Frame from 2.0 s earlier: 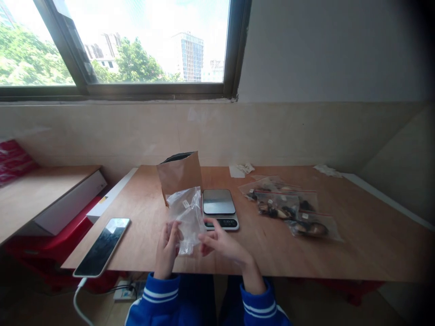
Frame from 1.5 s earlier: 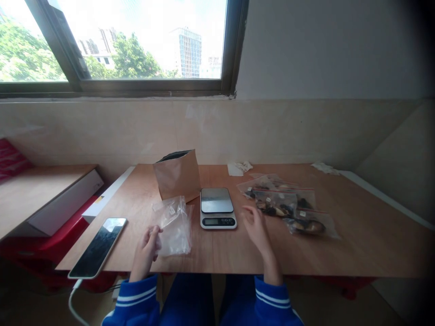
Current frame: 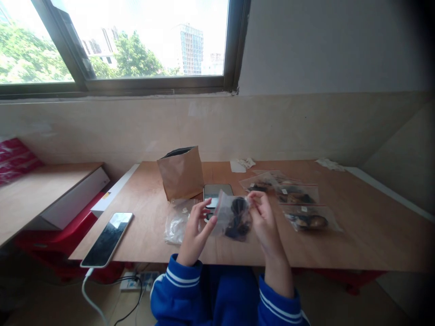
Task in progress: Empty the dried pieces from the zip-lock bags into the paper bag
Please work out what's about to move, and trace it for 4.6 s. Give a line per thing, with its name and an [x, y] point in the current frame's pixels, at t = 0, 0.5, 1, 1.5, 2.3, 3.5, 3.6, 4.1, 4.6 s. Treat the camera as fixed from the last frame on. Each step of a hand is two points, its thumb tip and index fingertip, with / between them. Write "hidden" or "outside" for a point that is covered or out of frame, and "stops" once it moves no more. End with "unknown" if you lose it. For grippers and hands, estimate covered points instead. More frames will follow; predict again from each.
zip-lock bag of dried pieces: [233, 216] [205, 213] [216, 214] [216, 228] [213, 229] [211, 219] [209, 220] [206, 222] [204, 223]
left hand: [213, 218]/[212, 205] [202, 208]/[201, 215] [212, 211]/[209, 219] [213, 213]/[211, 221] [209, 216]/[209, 224] [191, 213]/[196, 210] [191, 214]/[195, 211] [192, 213]/[194, 216] [190, 213]/[192, 217]
right hand: [249, 199]/[249, 199] [211, 210]/[214, 220] [215, 214]/[215, 223] [208, 220]/[209, 227] [209, 218]/[212, 226] [223, 208]/[215, 206] [214, 212]/[208, 211] [212, 212]/[206, 212] [200, 220]/[201, 208]

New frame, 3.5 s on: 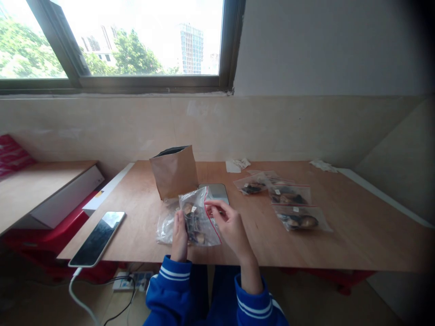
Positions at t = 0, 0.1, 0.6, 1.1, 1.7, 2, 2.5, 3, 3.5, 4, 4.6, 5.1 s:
zip-lock bag of dried pieces: [198, 218] [197, 220] [195, 221] [193, 222] [199, 216] [199, 216] [197, 216] [194, 218] [190, 217] [180, 211] stops
brown dried pieces: hidden hidden hidden hidden hidden hidden hidden hidden hidden [207, 200] [208, 160] hidden
left hand: [183, 212]/[188, 210] [183, 213]/[187, 210] [184, 213]/[186, 215] [182, 213]/[184, 217] [188, 215]/[188, 208] [186, 216]/[187, 208] [190, 218]/[189, 210] [190, 219]/[187, 210] [188, 218]/[188, 211] [174, 217]/[177, 209] stops
right hand: [213, 208]/[205, 206] [204, 212]/[199, 211] [203, 212]/[197, 212] [192, 219]/[193, 207] [200, 212]/[198, 206] [203, 210]/[201, 205] [200, 210]/[200, 205] [199, 215]/[193, 208] [194, 218]/[193, 205] [209, 204]/[206, 199] [209, 160]/[206, 157] [174, 154]/[166, 152]

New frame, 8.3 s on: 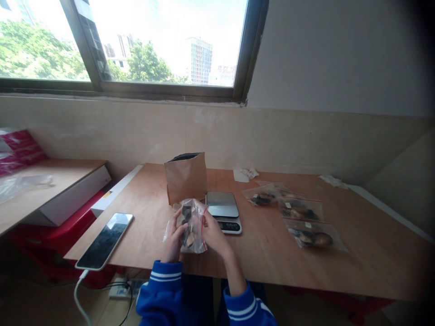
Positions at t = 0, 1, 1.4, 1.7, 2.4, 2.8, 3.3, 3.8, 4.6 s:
zip-lock bag of dried pieces: [192, 225] [205, 225] [204, 221] [204, 223] [200, 219] [203, 223] [203, 223] [187, 218] [185, 218]
brown dried pieces: hidden hidden hidden hidden hidden hidden hidden [213, 217] [195, 156]
left hand: [188, 223]/[182, 208] [192, 227]/[191, 213] [197, 225]/[194, 213] [195, 222]/[191, 213] [190, 224]/[190, 216] [193, 231]/[196, 218] [195, 228]/[197, 218] [179, 226]/[180, 213] [179, 226]/[181, 212]
right hand: [195, 218]/[193, 201] [207, 218]/[209, 213] [202, 218]/[201, 209] [197, 226]/[196, 210] [202, 219]/[203, 214] [201, 221]/[203, 212] [201, 220]/[202, 215] [208, 216]/[207, 215] [191, 158]/[196, 165]

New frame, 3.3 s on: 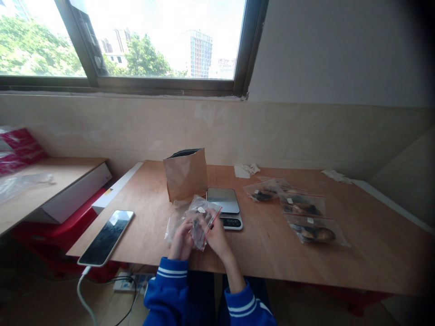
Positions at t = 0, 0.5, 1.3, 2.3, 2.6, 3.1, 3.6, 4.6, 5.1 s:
zip-lock bag of dried pieces: [203, 220] [187, 215] [185, 215] [185, 216] [187, 215] [198, 210] [201, 219] [198, 217] [189, 216]
brown dried pieces: hidden [213, 214] [194, 153] [182, 151] hidden hidden hidden hidden hidden
left hand: [195, 225]/[197, 215] [179, 223]/[180, 210] [180, 223]/[181, 209] [178, 223]/[180, 210] [178, 222]/[180, 211] [189, 215]/[188, 205] [194, 220]/[190, 222] [190, 218]/[186, 221] [181, 216]/[177, 220]
right hand: [201, 216]/[202, 212] [208, 213]/[207, 212] [190, 155]/[195, 162] [181, 148]/[180, 149] [189, 150]/[185, 151] [203, 208]/[201, 207] [194, 219]/[192, 209] [194, 216]/[192, 212] [208, 212]/[206, 207]

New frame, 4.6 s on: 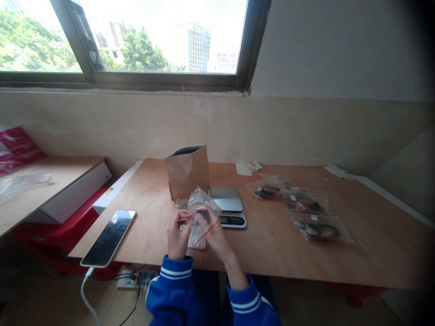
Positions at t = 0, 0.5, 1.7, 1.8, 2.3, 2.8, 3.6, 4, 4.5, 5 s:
zip-lock bag of dried pieces: [202, 216] [194, 217] [184, 220] [185, 219] [185, 220] [187, 219] [215, 217] [208, 215] [198, 221] [198, 221]
dark dried slice: [203, 216] [212, 211] [195, 140] [194, 141] [193, 147] hidden hidden hidden hidden hidden
left hand: [194, 218]/[190, 221] [185, 215]/[181, 219] [177, 219]/[174, 222] [177, 219]/[174, 222] [177, 220]/[174, 222] [178, 219]/[175, 221] [193, 223]/[187, 220] [190, 220]/[184, 209] [176, 220]/[176, 216] [179, 219]/[183, 213]
right hand: [199, 215]/[195, 211] [211, 211]/[210, 205] [195, 142]/[193, 136] [194, 142]/[192, 137] [193, 148]/[186, 143] [197, 149]/[189, 144] [235, 200]/[225, 205] [213, 218]/[213, 208] [223, 218]/[222, 209] [274, 216]/[271, 213]

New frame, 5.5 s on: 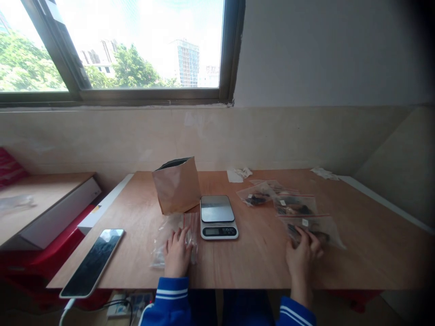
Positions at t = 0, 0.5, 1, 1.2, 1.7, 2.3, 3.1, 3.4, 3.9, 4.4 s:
zip-lock bag of dried pieces: [313, 234] [275, 216] [207, 225] [210, 218] [193, 234] [193, 231] [203, 232] [191, 228] [186, 224] [186, 227]
left hand: [189, 244]/[189, 228] [197, 239]/[198, 228] [191, 240]/[189, 229] [190, 230]/[189, 222] [186, 229]/[188, 237] [194, 231]/[196, 242] [182, 226]/[199, 227] [177, 224]/[195, 218] [179, 221]/[187, 213] [184, 223]/[187, 216]
right hand: [291, 238]/[295, 229] [278, 220]/[276, 216] [226, 220]/[224, 217] [226, 219]/[225, 219] [213, 229]/[208, 237] [198, 236]/[202, 248] [224, 224]/[225, 237] [228, 218]/[220, 227] [186, 217]/[177, 219] [181, 230]/[181, 221]

